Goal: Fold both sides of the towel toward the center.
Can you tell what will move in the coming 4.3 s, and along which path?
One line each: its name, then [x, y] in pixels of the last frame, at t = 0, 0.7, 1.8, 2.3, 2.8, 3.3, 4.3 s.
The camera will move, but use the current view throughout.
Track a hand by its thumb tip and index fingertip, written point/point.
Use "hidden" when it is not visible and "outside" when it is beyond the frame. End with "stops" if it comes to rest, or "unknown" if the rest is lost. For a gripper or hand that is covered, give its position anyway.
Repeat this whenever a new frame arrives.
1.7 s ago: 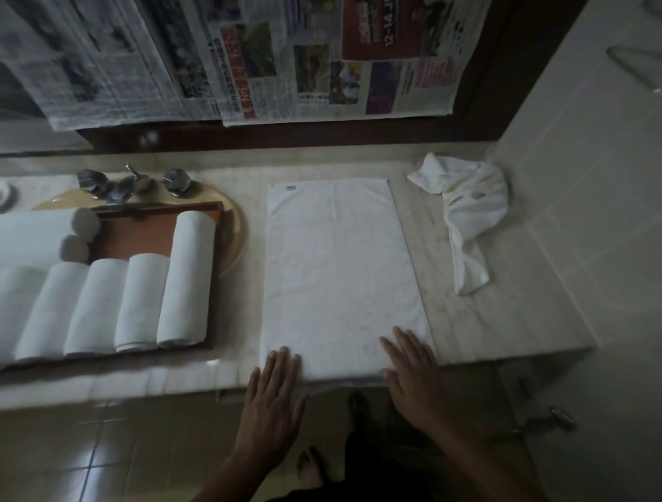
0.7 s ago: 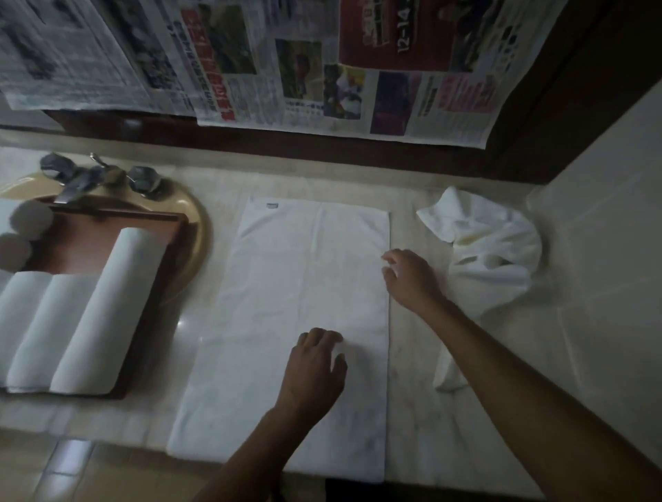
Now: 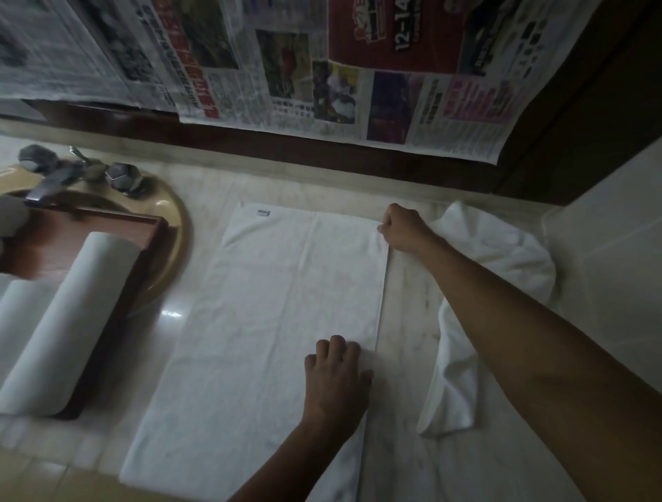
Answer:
white hand towel: [279, 347] [267, 352] [248, 330] [247, 325] [246, 326] [242, 327] [234, 330]
left hand: [373, 367]/[359, 352] [348, 351]/[343, 366] [189, 331]/[185, 339] [195, 331]/[186, 338] [194, 335]/[189, 341] [186, 335]/[173, 345] [175, 357]/[158, 365]
right hand: [381, 225]/[388, 226] [383, 216]/[375, 211] [260, 210]/[268, 214] [253, 206]/[263, 201] [254, 234]/[255, 211] [251, 238]/[257, 210] [243, 263]/[245, 237]

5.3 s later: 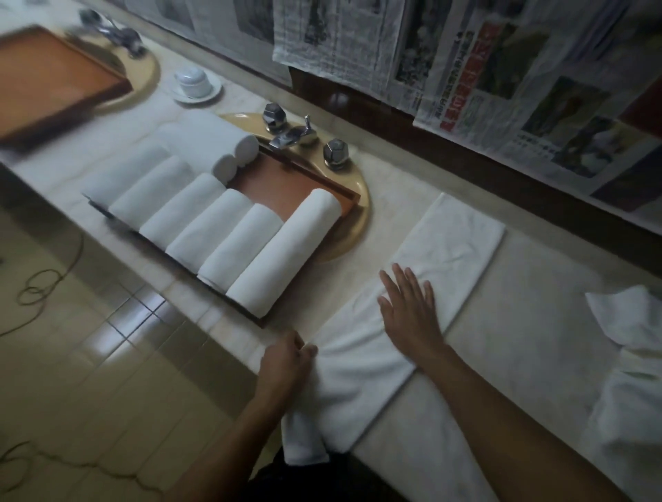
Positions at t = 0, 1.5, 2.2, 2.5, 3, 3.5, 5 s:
white hand towel: [385, 331] [375, 316] [400, 320] [410, 294] [405, 301] [413, 305] [404, 322]
left hand: [311, 344]/[301, 350] [260, 380]/[268, 370] [392, 347]/[408, 319] [397, 351]/[410, 313] [396, 350]/[408, 315] [397, 377]/[414, 342] [302, 415]/[318, 414]
right hand: [384, 299]/[386, 276] [352, 346]/[354, 326] [404, 275]/[413, 253] [425, 220]/[446, 207] [421, 266]/[433, 248] [402, 280]/[401, 257] [368, 466]/[368, 439]

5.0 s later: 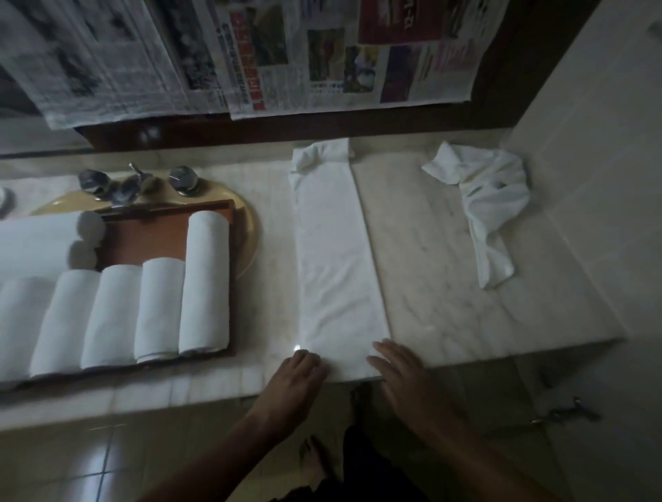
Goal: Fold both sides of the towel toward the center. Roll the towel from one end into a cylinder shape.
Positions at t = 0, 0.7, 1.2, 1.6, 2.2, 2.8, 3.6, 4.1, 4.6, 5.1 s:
left hand: [317, 386]/[327, 374] [320, 381]/[326, 378] [315, 367]/[311, 378] [309, 363]/[311, 378] [334, 376]/[324, 379] [333, 374]/[336, 375] [345, 398]/[342, 374] [315, 394]/[326, 385] [324, 367]/[322, 366] [320, 396]/[336, 382]
right hand: [385, 373]/[372, 359] [383, 374]/[386, 370] [383, 381]/[379, 361] [398, 370]/[395, 369] [409, 386]/[395, 373] [351, 331]/[356, 296] [356, 320]/[353, 299] [398, 383]/[395, 380] [393, 356]/[392, 355] [394, 366]/[381, 364]

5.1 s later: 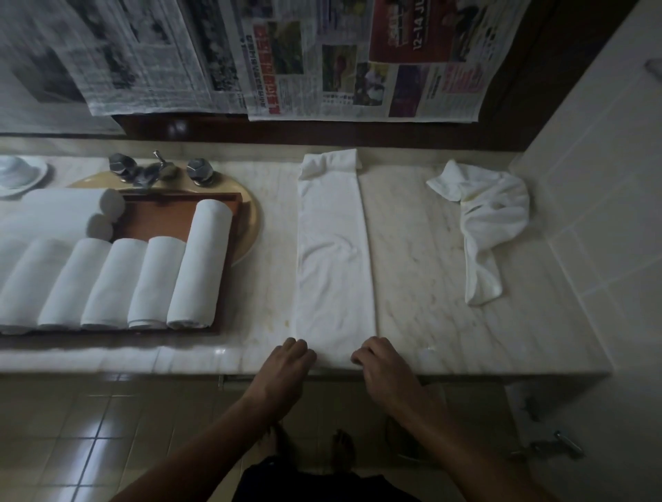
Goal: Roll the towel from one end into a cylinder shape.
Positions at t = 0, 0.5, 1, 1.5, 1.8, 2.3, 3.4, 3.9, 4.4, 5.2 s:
left hand: [291, 382]/[308, 371] [294, 372]/[304, 369] [295, 349]/[303, 346] [295, 364]/[306, 357] [283, 366]/[302, 348] [297, 349]/[298, 345] [299, 356]/[308, 348] [302, 339]/[304, 335] [299, 371]/[322, 326] [305, 350]/[301, 344]
right hand: [366, 365]/[355, 361] [376, 374]/[357, 361] [371, 351]/[365, 345] [372, 363]/[357, 352] [372, 362]/[355, 345] [374, 346]/[366, 339] [369, 352]/[357, 339] [361, 369]/[344, 356] [355, 352]/[345, 322] [361, 345]/[352, 337]

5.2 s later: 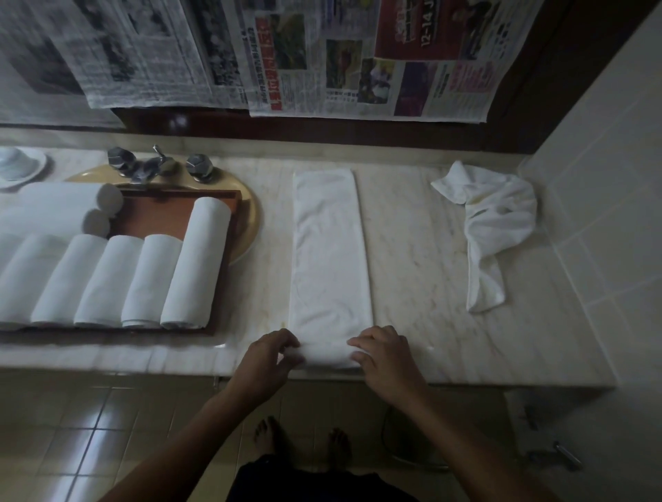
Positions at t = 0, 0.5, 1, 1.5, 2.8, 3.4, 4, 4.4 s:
white hand towel: [329, 275] [330, 273] [330, 274] [330, 269] [330, 280] [331, 302] [331, 290] [332, 303]
left hand: [301, 355]/[297, 349] [306, 349]/[308, 335] [313, 383]/[325, 347] [307, 345]/[317, 333] [306, 366]/[315, 325] [304, 370]/[307, 350] [314, 371]/[318, 329] [321, 377]/[322, 336]
right hand: [358, 352]/[350, 343] [358, 367]/[345, 340] [361, 374]/[344, 339] [364, 349]/[343, 326] [350, 358]/[336, 321] [345, 364]/[342, 343] [349, 364]/[341, 328] [343, 340]/[339, 319]

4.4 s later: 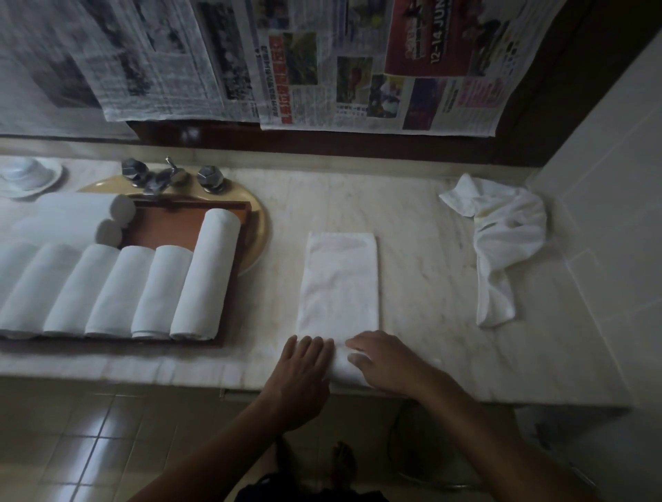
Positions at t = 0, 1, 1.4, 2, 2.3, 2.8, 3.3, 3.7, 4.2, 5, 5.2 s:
white hand towel: [339, 315] [336, 306] [335, 305] [337, 321] [338, 314] [337, 305] [336, 320] [337, 336] [336, 331] [338, 360] [339, 363]
left hand: [328, 390]/[329, 349] [330, 377]/[328, 348] [332, 377]/[331, 346] [310, 384]/[310, 351] [309, 343]/[306, 335] [324, 369]/[329, 329] [317, 368]/[323, 327] [320, 375]/[318, 349] [321, 346]/[306, 340] [332, 392]/[323, 352] [329, 387]/[322, 359]
right hand: [351, 353]/[346, 331] [347, 249]/[364, 232] [352, 349]/[352, 327] [361, 387]/[363, 357] [361, 345]/[365, 332] [358, 363]/[349, 329] [354, 368]/[347, 329] [348, 376]/[354, 349] [349, 386]/[341, 346] [350, 401]/[351, 355] [346, 389]/[350, 356]

